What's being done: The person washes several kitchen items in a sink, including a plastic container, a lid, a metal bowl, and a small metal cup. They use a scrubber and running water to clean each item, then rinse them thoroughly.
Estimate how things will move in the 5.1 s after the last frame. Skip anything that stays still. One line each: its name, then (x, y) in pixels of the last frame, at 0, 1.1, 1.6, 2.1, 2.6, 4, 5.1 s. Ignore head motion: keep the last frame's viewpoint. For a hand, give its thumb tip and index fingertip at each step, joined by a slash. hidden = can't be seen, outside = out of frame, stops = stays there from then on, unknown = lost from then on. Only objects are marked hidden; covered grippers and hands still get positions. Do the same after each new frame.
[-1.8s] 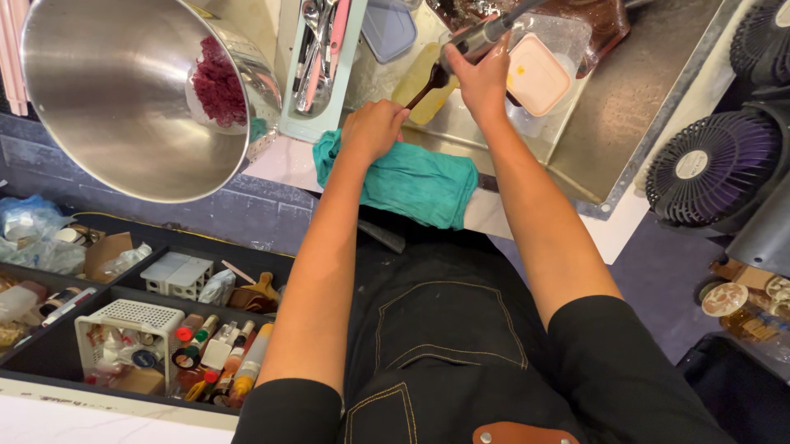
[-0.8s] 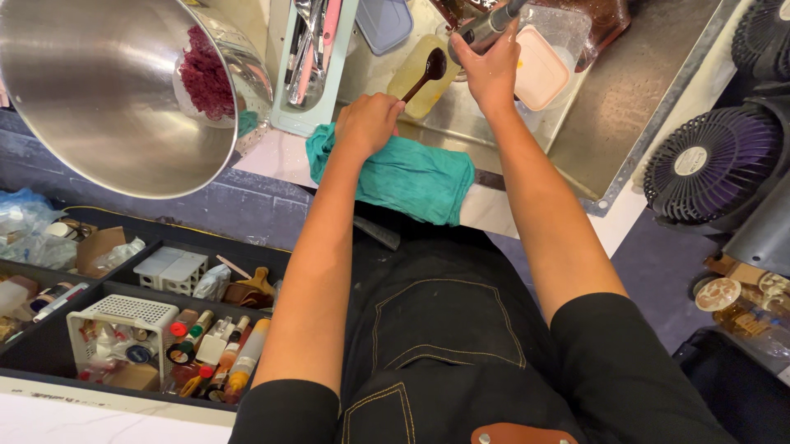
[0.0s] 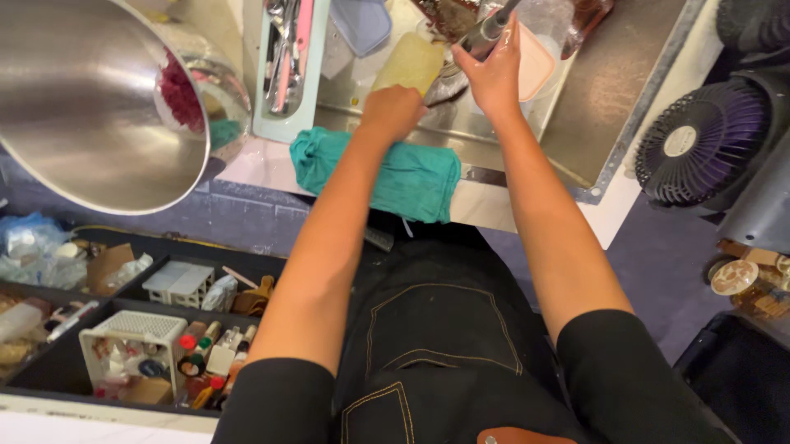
dark brown long-handled spoon: (437, 101) (469, 116) stops
metal pull-out faucet sprayer: (481, 37) (482, 46) (497, 41) (510, 44) (504, 45) (473, 22) (464, 42)
clear plastic container with yellow residue: (409, 67) (409, 67) (433, 55) (441, 49) (456, 42) (434, 55) (437, 51)
left hand: (424, 111)/(411, 110) (371, 90)/(368, 86) (403, 75)/(394, 77) (430, 54)/(412, 42) (435, 86)/(436, 36) (418, 24)/(430, 39) (412, 19)/(450, 44)
right hand: (453, 45)/(491, 7) (462, 59)/(492, 30) (473, 54)/(509, 24) (481, 53)/(519, 24) (478, 56)/(514, 27) (447, 31)/(477, 5) (440, 59)/(468, 28)

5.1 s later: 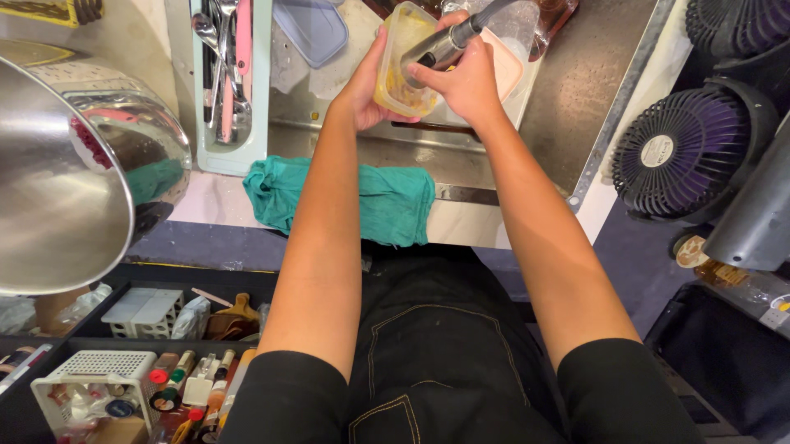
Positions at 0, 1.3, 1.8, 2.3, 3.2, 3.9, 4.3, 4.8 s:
metal pull-out faucet sprayer: (437, 49) (450, 40) (453, 53) (451, 56) (450, 57) (445, 40) (449, 39) (447, 29)
clear plastic container with yellow residue: (409, 62) (417, 73) (422, 68) (421, 73) (420, 69) (387, 77) (406, 71) (410, 70)
left hand: (378, 27)/(422, 48) (395, 29)/(437, 59) (398, 27)/(441, 58) (400, 30)/(441, 58) (402, 32)/(429, 47) (394, 50)/(378, 62) (377, 33)/(412, 62) (383, 31)/(419, 67)
right hand: (413, 69)/(440, 34) (430, 50)/(455, 21) (433, 64)/(453, 35) (422, 67)/(445, 37) (423, 77)/(448, 45) (418, 48)/(438, 38) (421, 43)/(435, 47) (420, 39)/(437, 14)

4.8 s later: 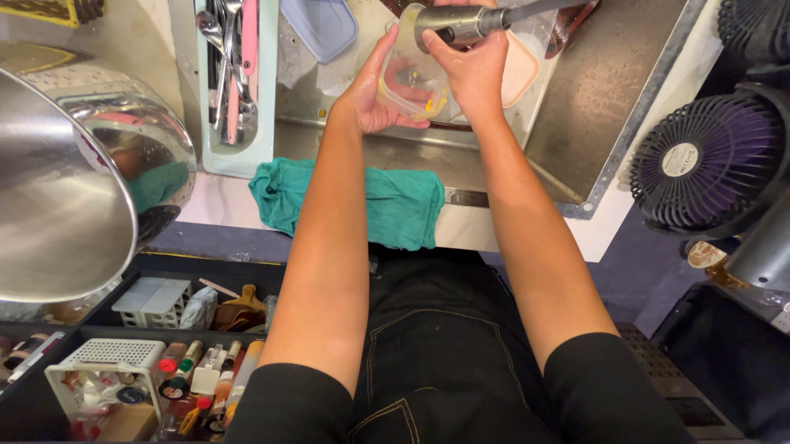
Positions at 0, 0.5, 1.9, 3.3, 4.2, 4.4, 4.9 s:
metal pull-out faucet sprayer: (454, 26) (450, 38) (446, 60) (429, 50) (451, 46) (457, 43) (451, 46)
clear plastic container with yellow residue: (415, 67) (419, 68) (413, 51) (401, 55) (402, 67) stops
left hand: (387, 27)/(424, 64) (386, 27)/(435, 62) (408, 39)/(408, 34) (391, 30)/(399, 34) (394, 40)/(376, 45) (399, 38)/(380, 38) (379, 30)/(420, 54)
right hand: (426, 36)/(444, 10) (423, 58)/(443, 25) (424, 78)/(445, 51) (400, 66)/(427, 35) (425, 51)/(454, 25) (432, 48)/(460, 22) (423, 49)/(450, 21)

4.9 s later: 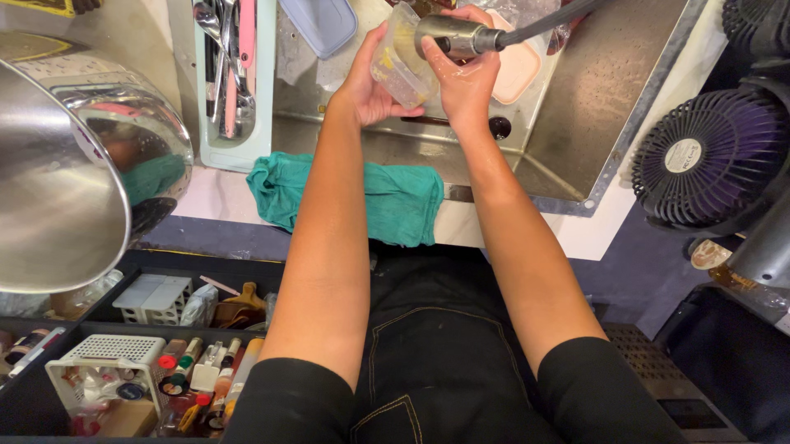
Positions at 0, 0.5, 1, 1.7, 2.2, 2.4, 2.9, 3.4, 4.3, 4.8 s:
metal pull-out faucet sprayer: (452, 38) (449, 34) (457, 33) (456, 32) (473, 36) (473, 37) (470, 38) (455, 50) (450, 57) (464, 46)
left hand: (380, 24)/(421, 49) (377, 24)/(420, 50) (378, 22)/(421, 49) (378, 22)/(425, 54) (387, 23)/(433, 61) (388, 22)/(434, 61) (389, 22)/(435, 61) (389, 22)/(431, 52) (390, 24)/(426, 48) (391, 24)/(424, 56)
right hand: (424, 42)/(452, 14) (422, 41)/(448, 11) (428, 39)/(453, 9) (434, 42)/(454, 14) (456, 40)/(472, 11) (453, 42)/(469, 11) (450, 47)/(465, 13) (430, 65)/(451, 36) (425, 76)/(441, 47) (435, 52)/(461, 18)

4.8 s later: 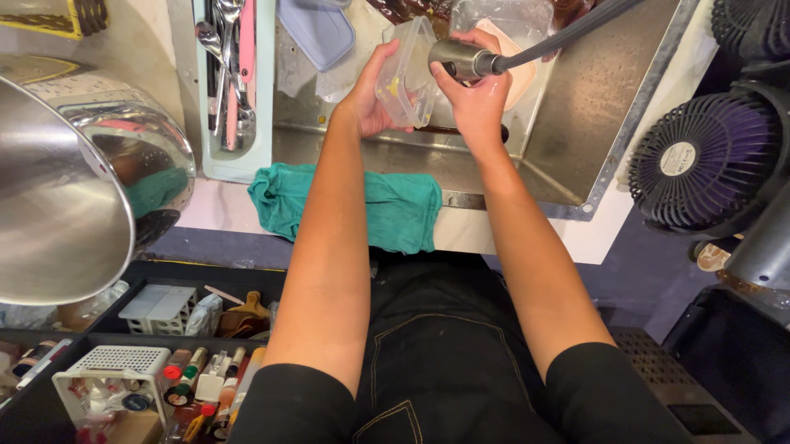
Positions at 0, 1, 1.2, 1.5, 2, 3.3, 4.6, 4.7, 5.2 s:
metal pull-out faucet sprayer: (462, 60) (457, 55) (459, 55) (458, 55) (457, 55) (451, 73) (457, 64) (467, 58) (476, 44)
clear plastic container with yellow residue: (407, 74) (402, 60) (402, 57) (402, 59) (408, 60) (412, 61) (411, 61) (410, 61) (420, 61)
left hand: (391, 42)/(424, 70) (379, 35)/(388, 19) (377, 34)/(396, 34) (377, 34)/(403, 38) (381, 34)/(409, 47) (389, 42)/(417, 44) (394, 42)/(411, 34) (405, 47)/(395, 19) (388, 36)/(414, 38)
right hand: (434, 67)/(458, 35) (431, 61)/(465, 30) (429, 59)/(463, 26) (428, 58)/(461, 29) (426, 60)/(457, 30) (426, 88)/(446, 59) (431, 84)/(453, 51) (437, 71)/(463, 42) (445, 49)/(476, 19)

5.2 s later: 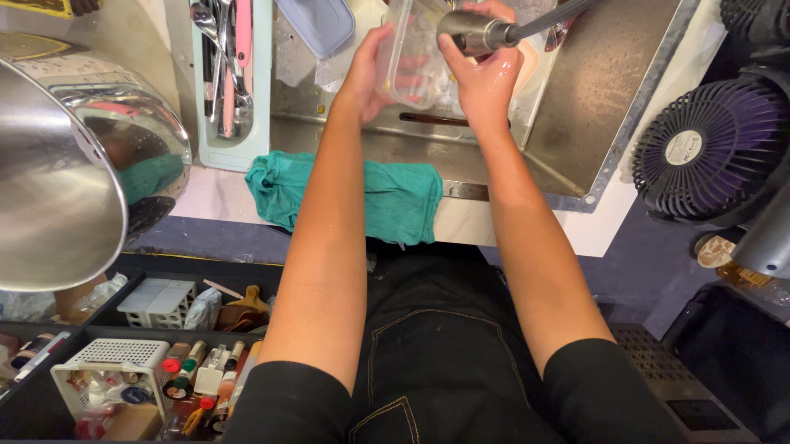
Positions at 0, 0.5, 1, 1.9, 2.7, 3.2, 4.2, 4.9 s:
metal pull-out faucet sprayer: (473, 33) (458, 46) (446, 61) (457, 52) (433, 65) (425, 65) (484, 31) (498, 25)
clear plastic container with yellow residue: (417, 52) (412, 62) (398, 53) (413, 62) (409, 68) (412, 62) (413, 44) (418, 46)
left hand: (384, 26)/(411, 29) (387, 31)/(429, 33) (396, 44)/(374, 15) (380, 36)/(415, 27) (386, 36)/(423, 49) (385, 37)/(425, 47) (405, 40)/(396, 7) (422, 68)/(398, 2)
right hand: (442, 38)/(473, 7) (431, 58)/(457, 24) (418, 73)/(443, 40) (432, 59)/(457, 33) (402, 70)/(432, 43) (397, 77)/(427, 45) (449, 53)/(476, 13) (460, 46)/(479, 15)

